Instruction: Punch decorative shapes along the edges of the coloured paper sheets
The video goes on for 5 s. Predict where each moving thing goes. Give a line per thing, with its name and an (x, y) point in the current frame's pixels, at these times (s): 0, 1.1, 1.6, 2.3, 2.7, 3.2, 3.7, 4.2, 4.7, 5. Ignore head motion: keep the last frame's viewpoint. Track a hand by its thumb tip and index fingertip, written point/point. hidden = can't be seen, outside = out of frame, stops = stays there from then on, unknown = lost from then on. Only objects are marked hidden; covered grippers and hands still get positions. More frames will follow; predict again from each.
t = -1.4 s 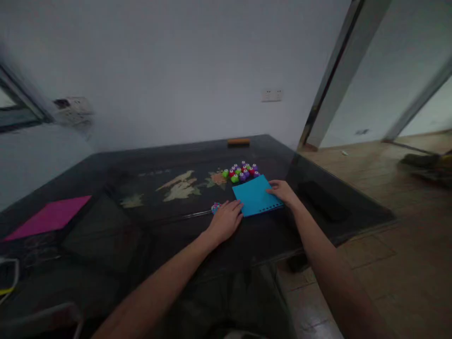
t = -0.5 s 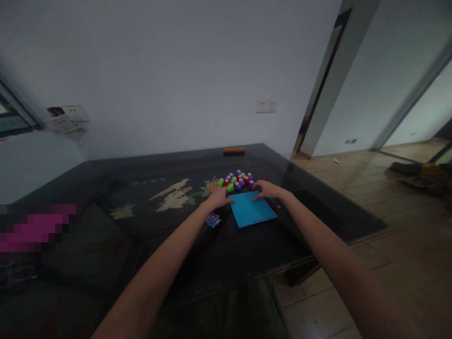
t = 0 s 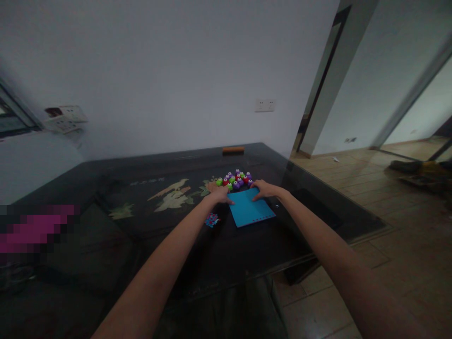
stack of blue paper sheets: (251, 207) (254, 194) (258, 200) (258, 200) (255, 199) (255, 197) (254, 195) (251, 202) (252, 206) (250, 207)
left hand: (233, 204)/(230, 195) (237, 195)/(236, 186) (243, 196)/(245, 179) (243, 196)/(248, 183) (242, 198)/(238, 186) (242, 200)/(240, 192) (242, 203)/(239, 193) (237, 204)/(227, 191) (247, 230)/(248, 217) (244, 227)/(246, 216)
right hand: (253, 200)/(250, 189) (266, 190)/(265, 184) (270, 194)/(276, 174) (271, 193)/(275, 175) (267, 195)/(267, 183) (266, 197)/(266, 187) (265, 200)/(265, 189) (264, 203)/(263, 189) (263, 208)/(258, 193) (262, 207)/(256, 194)

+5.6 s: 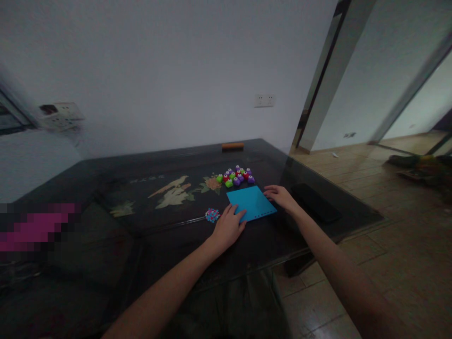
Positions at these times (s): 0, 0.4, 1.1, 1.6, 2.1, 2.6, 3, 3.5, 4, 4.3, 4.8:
left hand: (245, 222)/(246, 211) (245, 221)/(246, 209) (244, 221)/(245, 209) (234, 218)/(232, 219) (211, 250)/(198, 260) (214, 258)/(200, 269) (209, 255)/(199, 262) (204, 255)/(199, 260) (207, 253)/(201, 259) stops
right hand: (266, 193)/(263, 189) (267, 194)/(263, 189) (266, 195)/(263, 189) (260, 190)/(271, 192) (213, 251)/(226, 252) (218, 251)/(230, 254) (216, 250)/(228, 252) (218, 251)/(230, 253) (222, 247)/(229, 250) stops

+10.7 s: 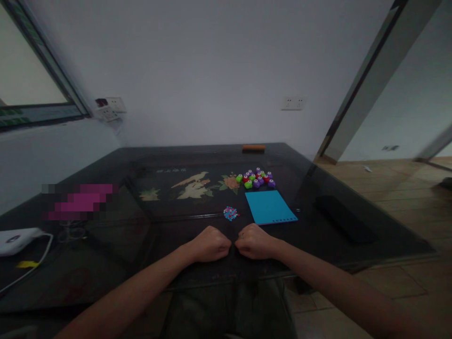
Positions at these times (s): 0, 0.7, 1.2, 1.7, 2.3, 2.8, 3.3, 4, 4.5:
left hand: (223, 249)/(219, 254) (223, 249)/(219, 253) (224, 249)/(219, 253) (224, 249)/(219, 254) (224, 249)/(219, 253) (231, 242)/(224, 247) (266, 226)/(268, 213) (269, 237)/(268, 222) (269, 237)/(267, 221)
right hand: (240, 248)/(244, 251) (240, 248)/(244, 251) (241, 248)/(245, 252) (241, 248)/(244, 250) (240, 247)/(244, 250) (244, 234)/(255, 240) (270, 178)/(276, 182) (272, 187)/(271, 189) (266, 187)/(270, 190)

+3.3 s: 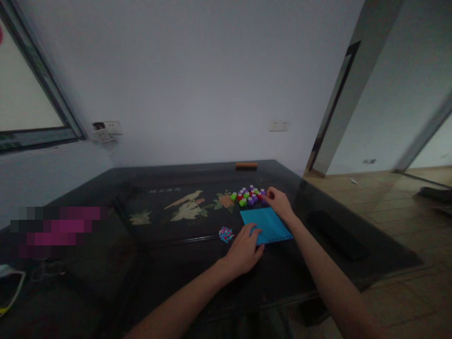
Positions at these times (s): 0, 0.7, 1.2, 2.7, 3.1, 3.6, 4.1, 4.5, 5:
stack of blue paper sheets: (266, 225) (266, 225) (263, 226) (266, 221) (257, 211) (224, 201) (224, 207) (224, 206) (224, 203)
left hand: (263, 247)/(264, 233) (266, 260)/(264, 242) (266, 259)/(263, 241) (260, 249)/(264, 244) (227, 213)/(230, 206) (215, 202)/(212, 195) (215, 206)/(212, 200) (215, 207)/(212, 200) (214, 204)/(211, 194)
right hand: (264, 197)/(269, 200) (266, 205)/(265, 206) (260, 205)/(264, 208) (268, 216)/(264, 210) (265, 205)/(262, 200) (233, 198)/(233, 195) (230, 204)/(231, 201) stops

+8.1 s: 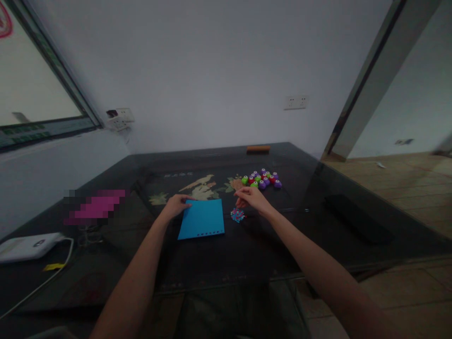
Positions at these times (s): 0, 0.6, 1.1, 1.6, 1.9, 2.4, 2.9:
left hand: (190, 205)/(193, 200) (190, 206)/(193, 201) (190, 207)/(193, 202) (197, 185)/(199, 180) (236, 179)/(241, 175) (270, 187)/(262, 172) (262, 185)/(260, 176)
right hand: (237, 193)/(235, 197) (236, 193)/(235, 197) (236, 194)/(235, 197) (248, 181)/(246, 180) (271, 172)/(270, 167) (265, 172)/(264, 166) (261, 175)/(259, 171)

